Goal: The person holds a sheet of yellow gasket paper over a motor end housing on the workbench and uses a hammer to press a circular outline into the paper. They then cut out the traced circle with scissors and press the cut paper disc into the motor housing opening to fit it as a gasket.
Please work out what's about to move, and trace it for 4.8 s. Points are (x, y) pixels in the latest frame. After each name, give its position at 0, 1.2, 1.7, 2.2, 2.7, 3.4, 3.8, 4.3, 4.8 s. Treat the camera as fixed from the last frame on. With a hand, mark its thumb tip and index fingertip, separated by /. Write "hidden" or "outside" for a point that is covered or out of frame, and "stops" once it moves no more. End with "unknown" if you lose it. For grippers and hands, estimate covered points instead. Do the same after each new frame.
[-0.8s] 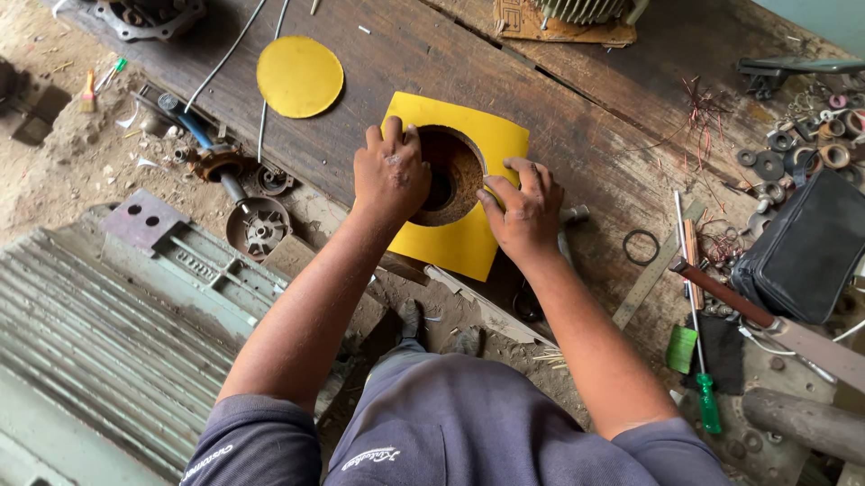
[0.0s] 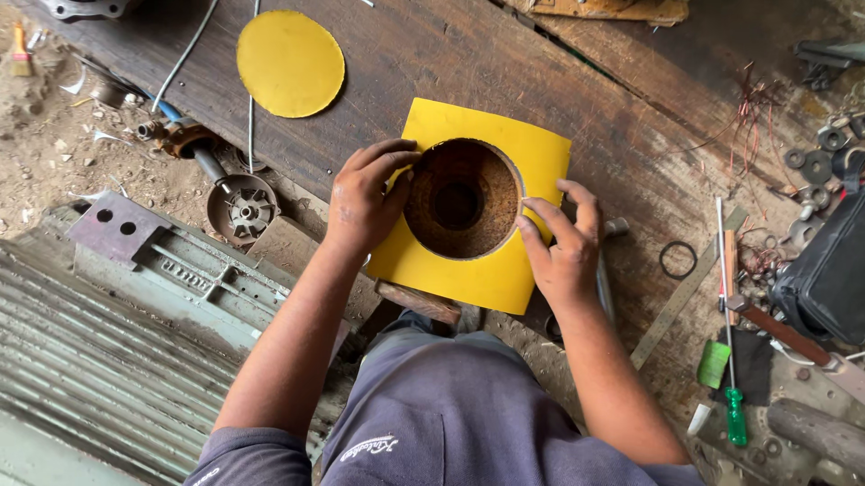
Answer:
yellow gasket sheet with round hole: (462, 274) (458, 281) (459, 283) (460, 281) (459, 281) (455, 272) (453, 272) (451, 267) (444, 251)
left hand: (409, 174)/(416, 154) (413, 180)/(417, 163) (413, 187)/(416, 167) (428, 195)/(428, 158) (472, 277)/(504, 154) (462, 268)/(512, 160) (466, 271)/(517, 161) (462, 263)/(515, 157) (449, 254)/(515, 145)
right hand: (520, 223)/(528, 203) (527, 228)/(531, 208) (525, 229)/(531, 211) (525, 227)/(531, 212) (519, 219)/(526, 207) (513, 218)/(521, 203) (516, 219)/(523, 204) (529, 228)/(544, 206) (471, 261)/(484, 244)

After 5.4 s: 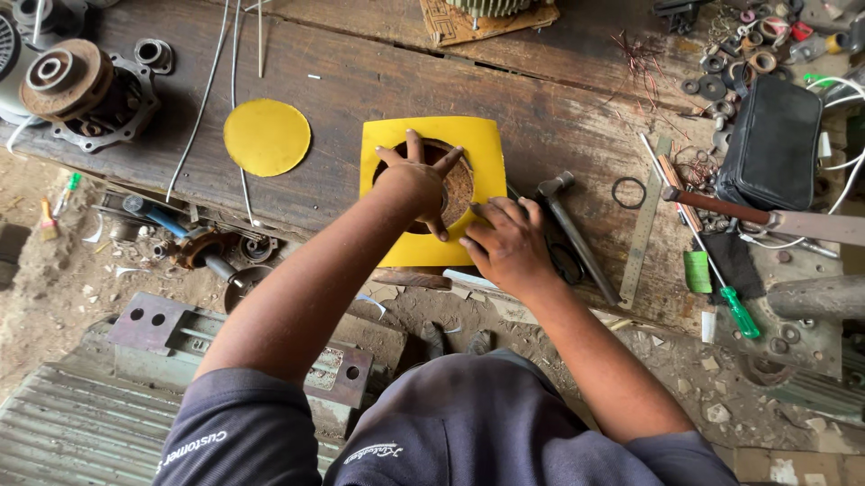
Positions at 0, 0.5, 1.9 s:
left hand: (442, 248)/(437, 204) (447, 247)/(463, 173) (449, 239)/(466, 155)

